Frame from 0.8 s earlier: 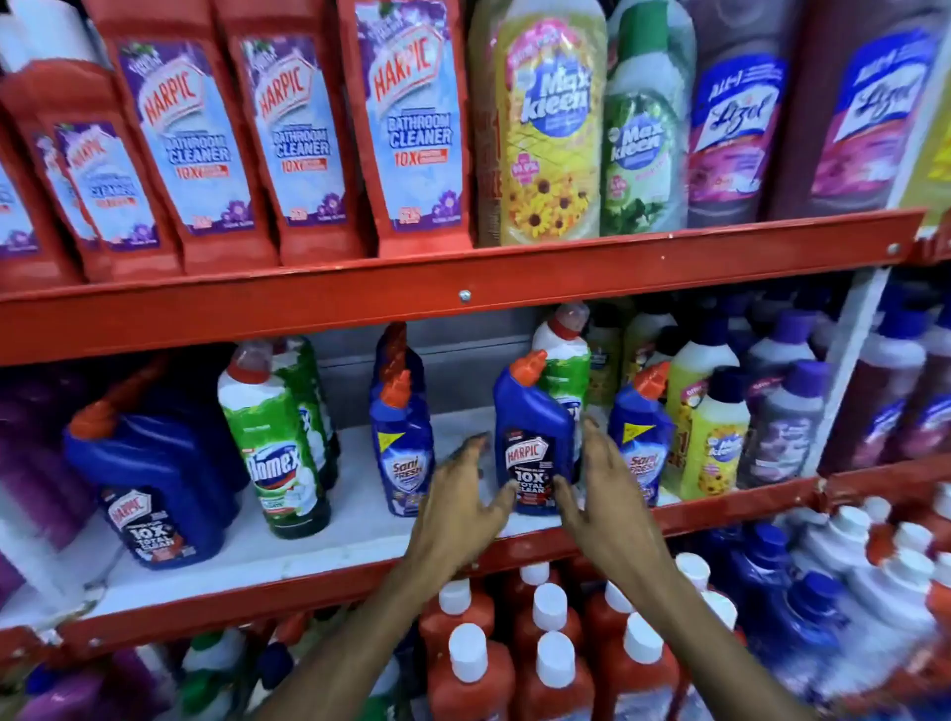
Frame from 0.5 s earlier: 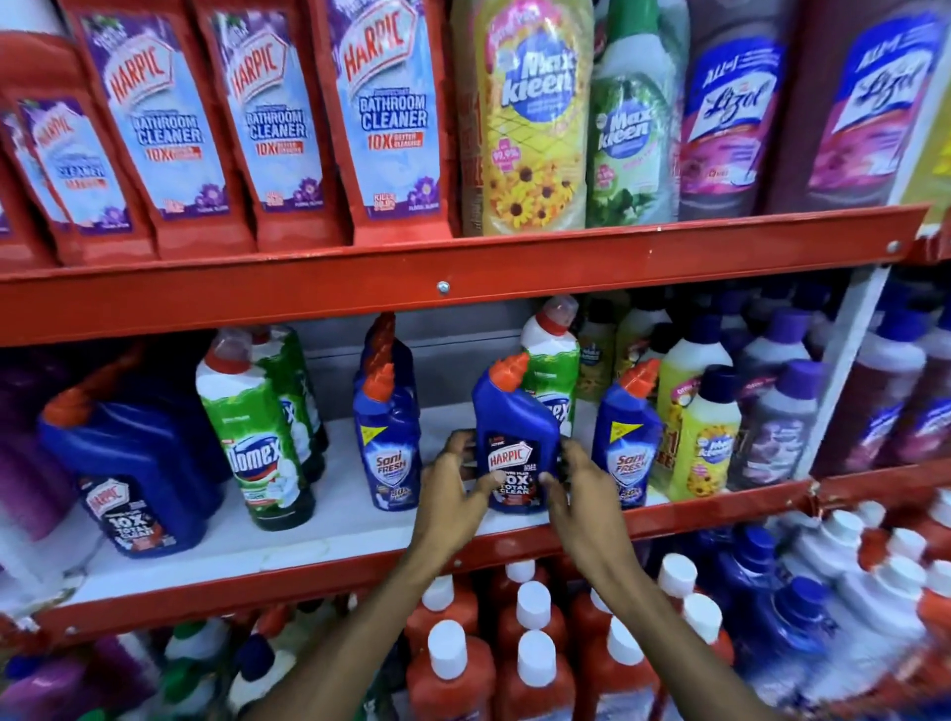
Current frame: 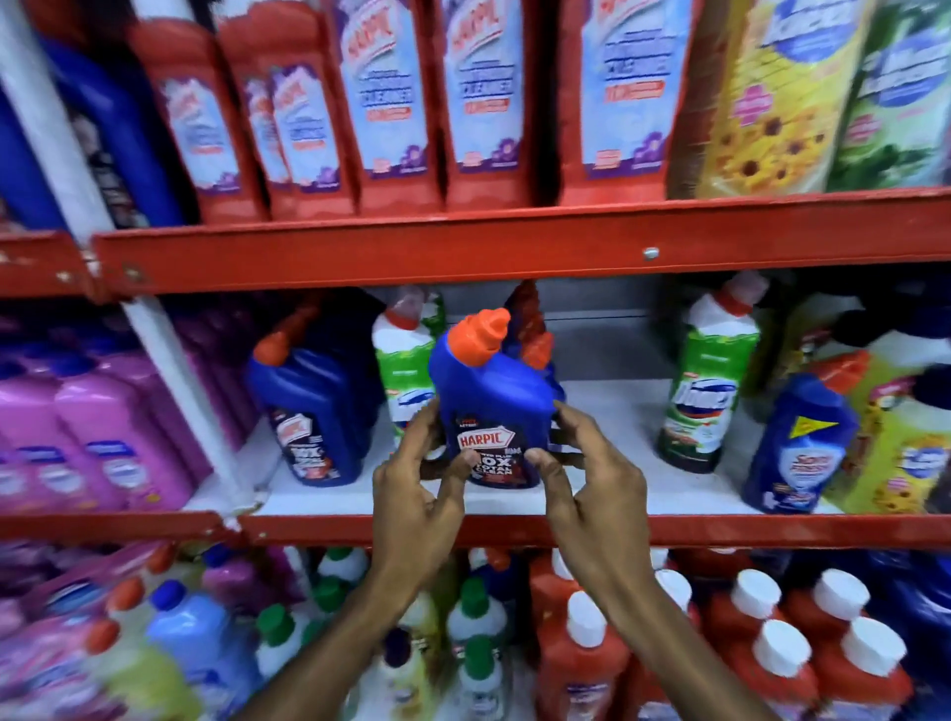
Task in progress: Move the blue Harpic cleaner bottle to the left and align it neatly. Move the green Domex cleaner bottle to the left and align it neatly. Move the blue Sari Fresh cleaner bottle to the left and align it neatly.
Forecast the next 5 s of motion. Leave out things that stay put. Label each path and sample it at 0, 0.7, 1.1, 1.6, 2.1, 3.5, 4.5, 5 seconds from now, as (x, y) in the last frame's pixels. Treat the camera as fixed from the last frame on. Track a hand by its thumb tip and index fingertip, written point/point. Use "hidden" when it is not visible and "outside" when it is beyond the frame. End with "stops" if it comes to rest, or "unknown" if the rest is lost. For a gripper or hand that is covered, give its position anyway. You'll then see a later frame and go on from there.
blue Harpic cleaner bottle: (492, 409) (294, 438) (291, 449) stops
green Domex cleaner bottle: (707, 379) (707, 379) (707, 379) (707, 379) (707, 379) (403, 406) (408, 414) (408, 414)
left hand: (470, 448)/(453, 388) (271, 477)/(247, 417) (253, 467)/(222, 416) (500, 472)/(479, 393) (657, 417)/(648, 368) (390, 450)/(381, 408) (628, 475)/(624, 401) (760, 484)/(745, 429)
right hand: (534, 447)/(546, 404) (320, 467)/(327, 435) (340, 470)/(352, 418) (568, 459)/(603, 382) (689, 442)/(740, 398) (429, 445)/(435, 410) (702, 477)/(739, 402) (821, 500)/(843, 446)

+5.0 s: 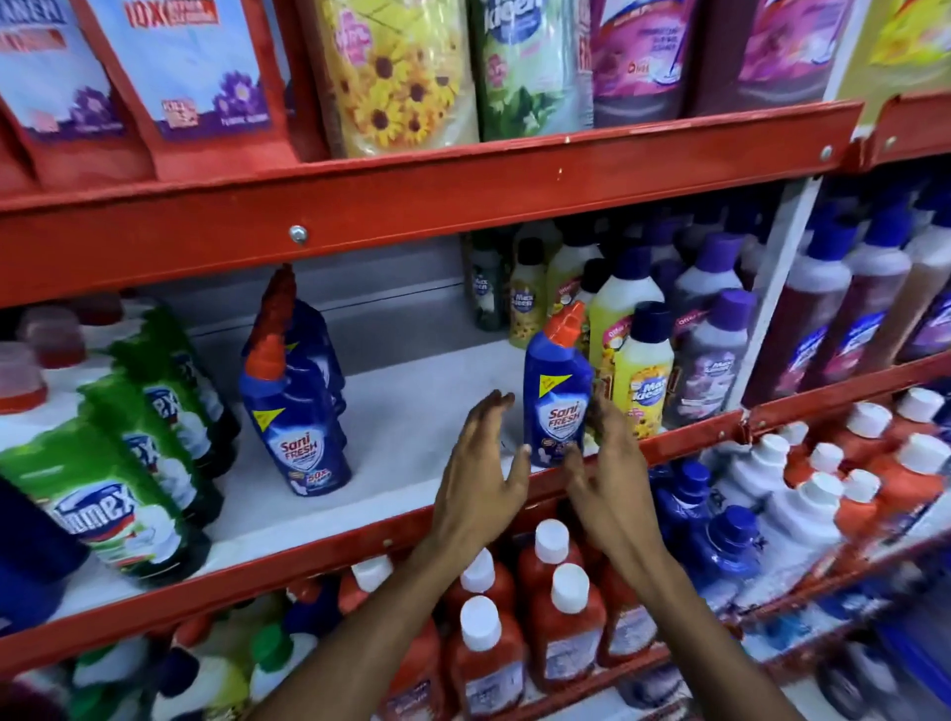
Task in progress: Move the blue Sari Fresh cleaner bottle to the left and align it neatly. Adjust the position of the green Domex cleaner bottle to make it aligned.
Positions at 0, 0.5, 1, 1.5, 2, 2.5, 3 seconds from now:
blue Sani Fresh cleaner bottle: (557, 392) (431, 403) (298, 458) (304, 455) (321, 452) stops
left hand: (527, 445)/(510, 393) (406, 456)/(400, 421) (269, 519)/(264, 480) (240, 464)/(276, 447) (253, 480)/(243, 444) (31, 539)/(60, 503) (37, 544)/(95, 487)
right hand: (575, 447)/(587, 392) (456, 457)/(454, 412) (327, 505)/(311, 465) (332, 464)/(322, 443) (359, 458)/(355, 423) (162, 515)/(170, 474) (147, 518)/(173, 474)

